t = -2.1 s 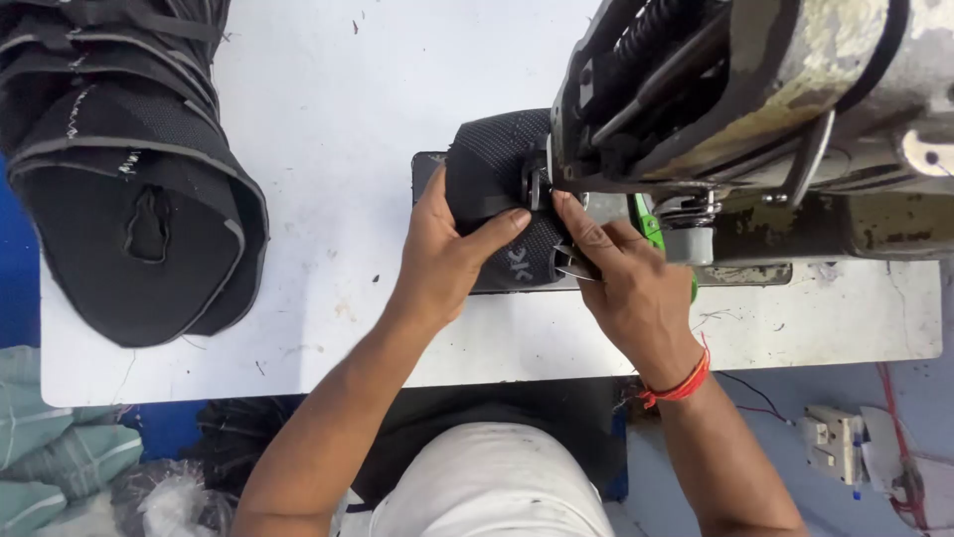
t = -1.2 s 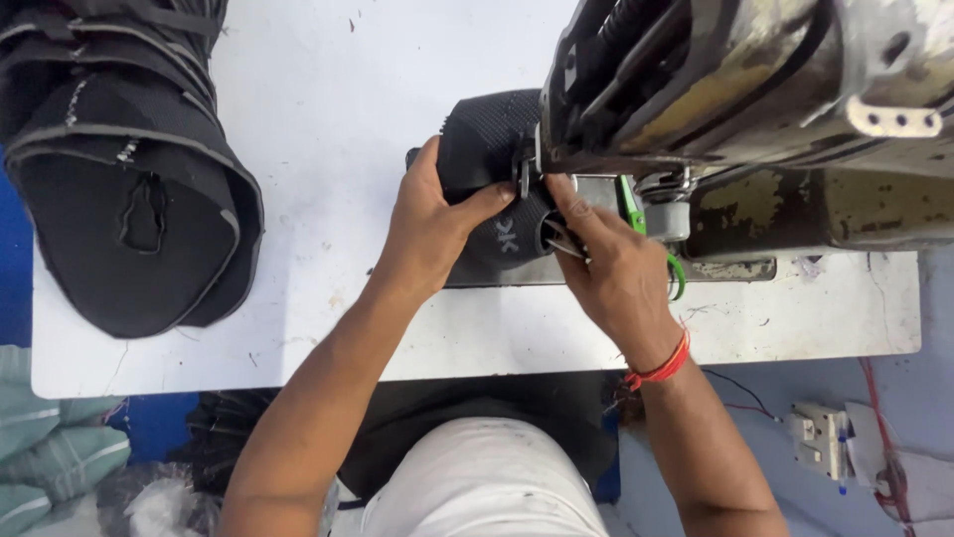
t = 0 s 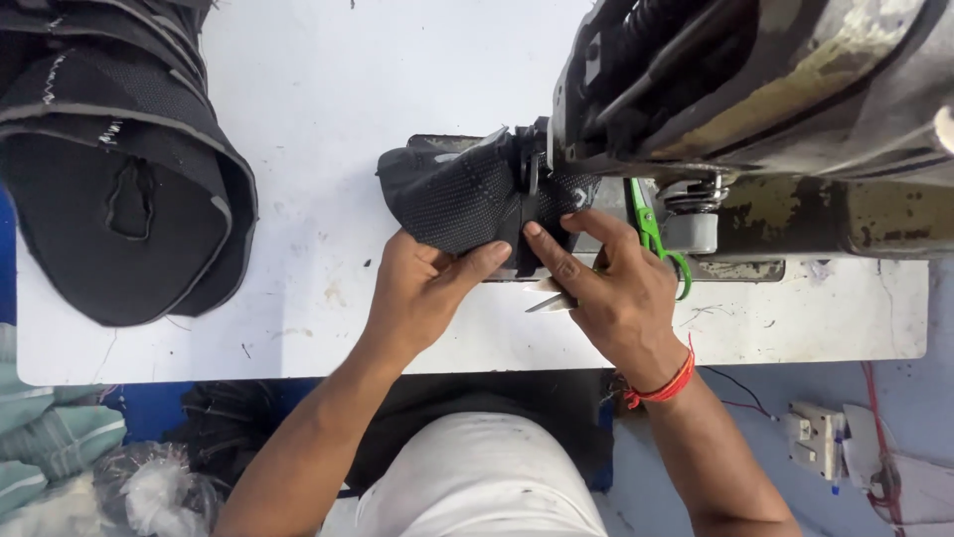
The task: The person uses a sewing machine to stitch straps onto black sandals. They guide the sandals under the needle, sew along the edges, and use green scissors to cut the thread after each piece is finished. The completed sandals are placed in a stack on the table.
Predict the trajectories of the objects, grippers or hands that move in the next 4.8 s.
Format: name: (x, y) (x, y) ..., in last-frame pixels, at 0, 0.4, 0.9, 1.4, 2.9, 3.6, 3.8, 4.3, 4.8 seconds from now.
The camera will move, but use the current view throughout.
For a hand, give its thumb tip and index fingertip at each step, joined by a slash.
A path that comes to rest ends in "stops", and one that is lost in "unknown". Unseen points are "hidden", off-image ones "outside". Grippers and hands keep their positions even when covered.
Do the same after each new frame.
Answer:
black mesh shoe upper with strap: (480, 197) (484, 182) (500, 137) (487, 119) (502, 88) stops
black mesh shoe upper with strap: (116, 216) (116, 216) (116, 216) (116, 216) (352, 419) (561, 402) (563, 387) (554, 255) (560, 223)
small metal thread snips: (555, 298) (594, 280) (618, 220) hidden (581, 399) (670, 350) (664, 332) (659, 211) (630, 256)
left hand: (500, 250)/(503, 221) (501, 231)/(505, 212) (518, 180)/(523, 170) (509, 160)/(517, 153) (408, 440)/(393, 416) (567, 442)/(541, 350) (562, 424)/(545, 344) (556, 287)/(522, 246) (553, 252)/(540, 202)
right hand: (553, 254)/(526, 225) (554, 250)/(571, 205) (581, 211)/(597, 163) (574, 248)/(581, 237) (513, 383)/(521, 331) (601, 380)/(633, 352) (603, 374)/(643, 313) (591, 245)/(642, 207) (593, 208)/(612, 164)

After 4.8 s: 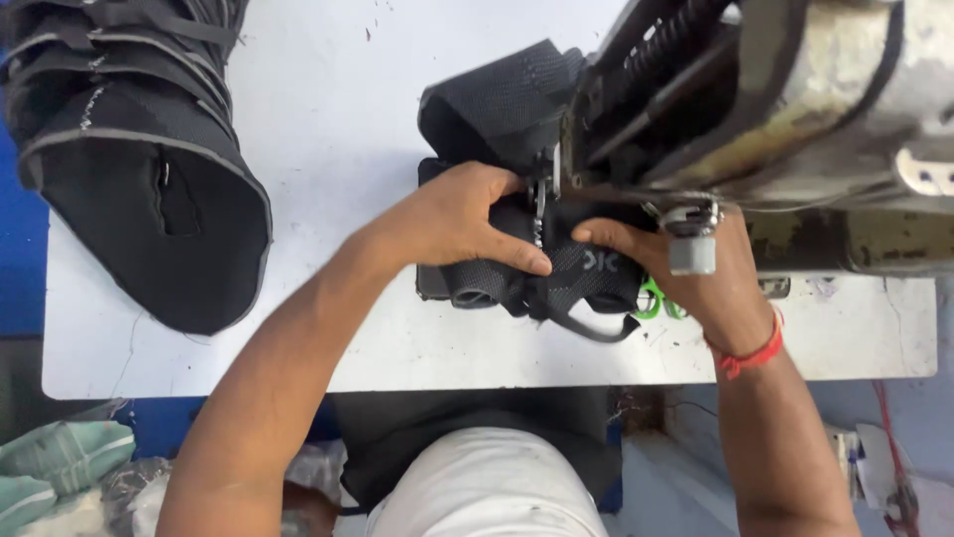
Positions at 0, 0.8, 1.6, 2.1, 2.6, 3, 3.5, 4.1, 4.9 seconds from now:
black mesh shoe upper with strap: (544, 254) (542, 251) (530, 251) (535, 253) (537, 246) (541, 241) (525, 236) (518, 215) (523, 248)
small metal thread snips: (613, 283) (560, 361) (578, 416) (563, 416) (554, 414) (559, 407) (598, 309) (606, 223) hidden
left hand: (541, 279)/(530, 230) (496, 308)/(495, 223) (525, 302)/(514, 230) (514, 301)/(520, 232) (536, 287)/(516, 237) (540, 290)/(518, 233) (524, 286)/(502, 229) (530, 227)/(503, 171) (523, 224)/(509, 173)
right hand: (578, 238)/(595, 198) (564, 328)/(519, 288) (567, 367)/(558, 342) (553, 365)/(548, 341) (549, 351)/(550, 339) (542, 364)/(547, 335) (568, 273)/(574, 249) (584, 207)/(592, 188) (616, 228)/(611, 228)

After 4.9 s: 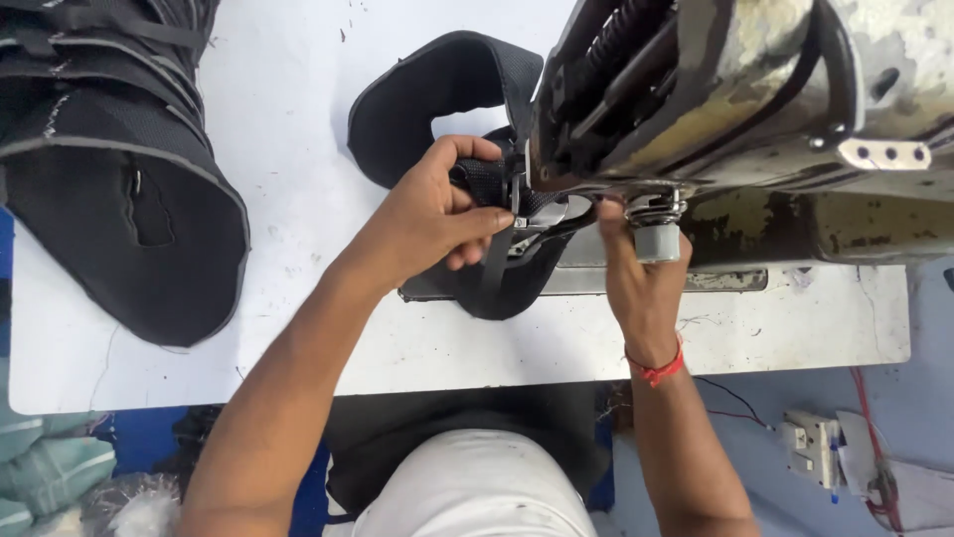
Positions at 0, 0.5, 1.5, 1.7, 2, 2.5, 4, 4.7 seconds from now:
black mesh shoe upper with strap: (440, 97) (440, 97) (440, 97) (440, 97) (440, 97) (274, 327) (57, 400) hidden
black mesh shoe upper with strap: (510, 231) (535, 226) (479, 194) (481, 193) (478, 192) (481, 209) (458, 191) (505, 214)
small metal thread snips: hidden hidden (559, 261) (555, 266) (550, 270) (557, 275) hidden (512, 356)
left hand: (510, 208)/(496, 157) (522, 167)/(512, 180) (495, 202)/(497, 182) (496, 201)/(498, 184) (492, 203)/(493, 180) (406, 306)/(417, 322) (345, 288)/(305, 299) (468, 153)/(487, 160)
right hand: (604, 212)/(599, 213) (631, 183)/(627, 187) (551, 253)/(546, 189) (547, 254)/(546, 187) (544, 260)/(543, 198) (544, 258)/(532, 206) (419, 257)/(466, 256) (500, 344)/(510, 318)

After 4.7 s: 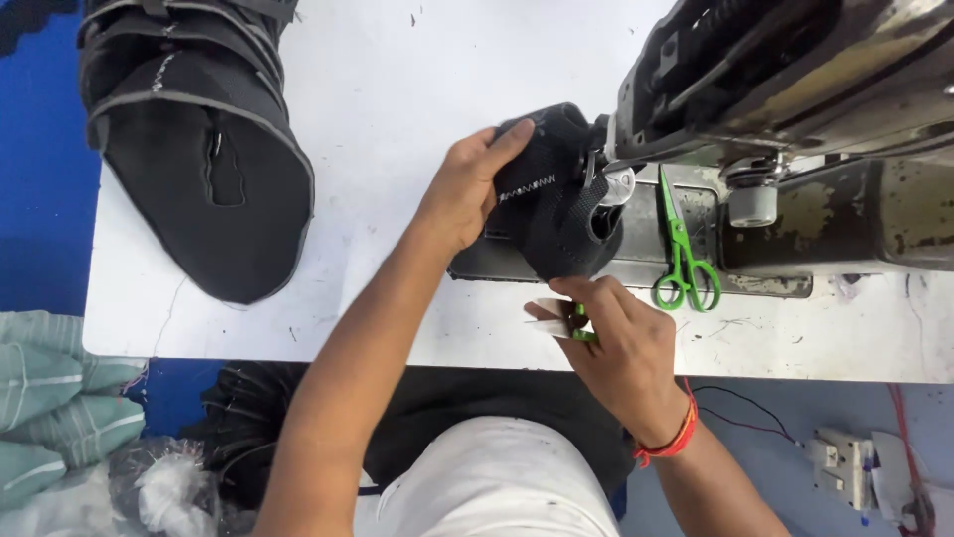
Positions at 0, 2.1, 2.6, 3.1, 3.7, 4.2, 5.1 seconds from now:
black mesh shoe upper with strap: (555, 191) (593, 105) (532, 179) (552, 219) (570, 239) (591, 252) (575, 245)
small metal thread snips: (559, 319) hidden hidden hidden hidden (646, 333) (637, 312)
left hand: (527, 127)/(540, 140) (575, 145)/(528, 136) (573, 150)/(622, 116) (591, 203)/(551, 175) (580, 231)/(571, 216) (589, 255)/(579, 216) (577, 231)/(556, 234)

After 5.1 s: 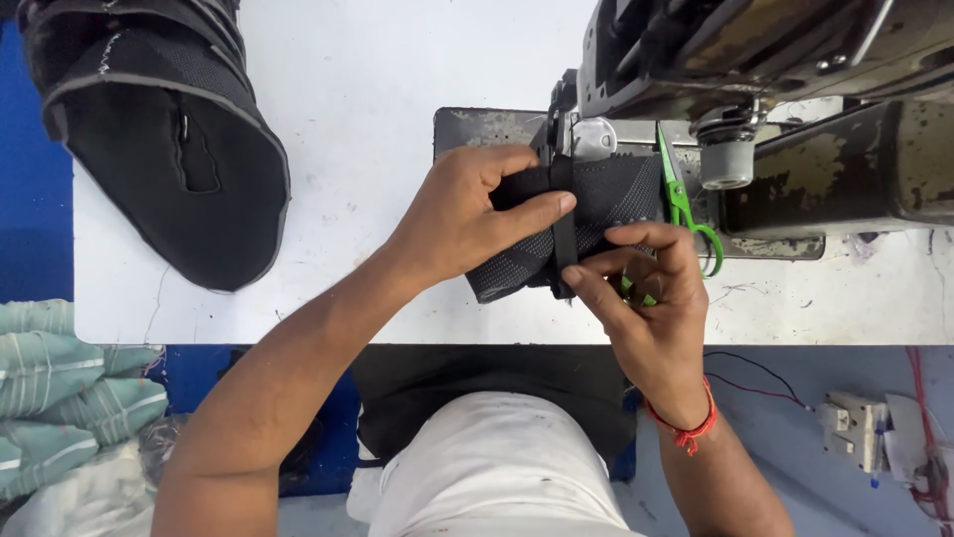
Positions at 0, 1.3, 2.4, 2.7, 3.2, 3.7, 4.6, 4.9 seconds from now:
black mesh shoe upper with strap: (566, 221) (542, 234) (552, 188) (548, 184) (550, 164) (550, 170) (550, 176) (533, 157)
small metal thread snips: (634, 291) (632, 181) hidden hidden (591, 271) (576, 292) (641, 247) (628, 195)
left hand: (567, 206)/(546, 210) (547, 207)/(540, 216) (557, 165)/(546, 158) (553, 163)/(532, 120) (535, 212)/(514, 130) (534, 211)/(525, 145) (552, 219)/(521, 152) (543, 178)/(511, 120)
right hand: (578, 276)/(615, 239) (575, 188)/(603, 175) (615, 141)/(602, 126) (613, 174)/(616, 160) (575, 228)/(562, 197) (575, 234)/(562, 207) (593, 216)/(605, 172) (593, 176)/(602, 140)

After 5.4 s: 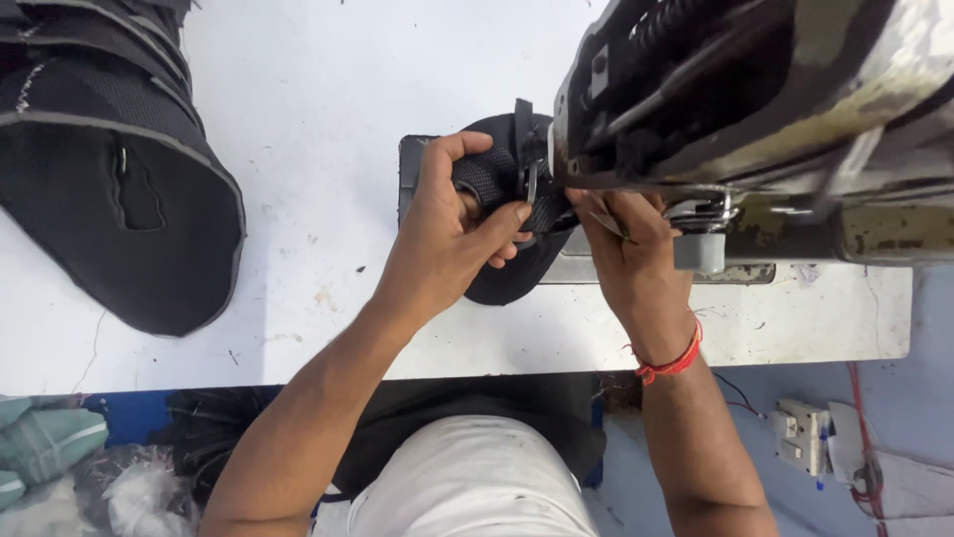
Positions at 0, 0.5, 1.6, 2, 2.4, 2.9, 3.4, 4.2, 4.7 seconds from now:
black mesh shoe upper with strap: (510, 197) (522, 201) (494, 175) (498, 171) (505, 175) (501, 194) (507, 200) (498, 196) (498, 196)
small metal thread snips: (604, 216) hidden (568, 232) (566, 225) (560, 236) (558, 294) (581, 277) (560, 286) (554, 287)
left hand: (520, 206)/(486, 146) (518, 190)/(499, 140) (509, 174)/(490, 132) (506, 160)/(487, 121) (501, 99)/(504, 102) (466, 222)/(471, 198) (480, 243)/(475, 229) (469, 233)/(468, 221) (471, 229)/(471, 212)
right hand: (576, 201)/(578, 188) (620, 196)/(622, 196) (576, 232)/(558, 161) (576, 235)/(560, 160) (571, 234)/(568, 155) (539, 274)/(546, 226) (566, 246)/(554, 204) (548, 256)/(543, 213) (550, 256)/(541, 211)

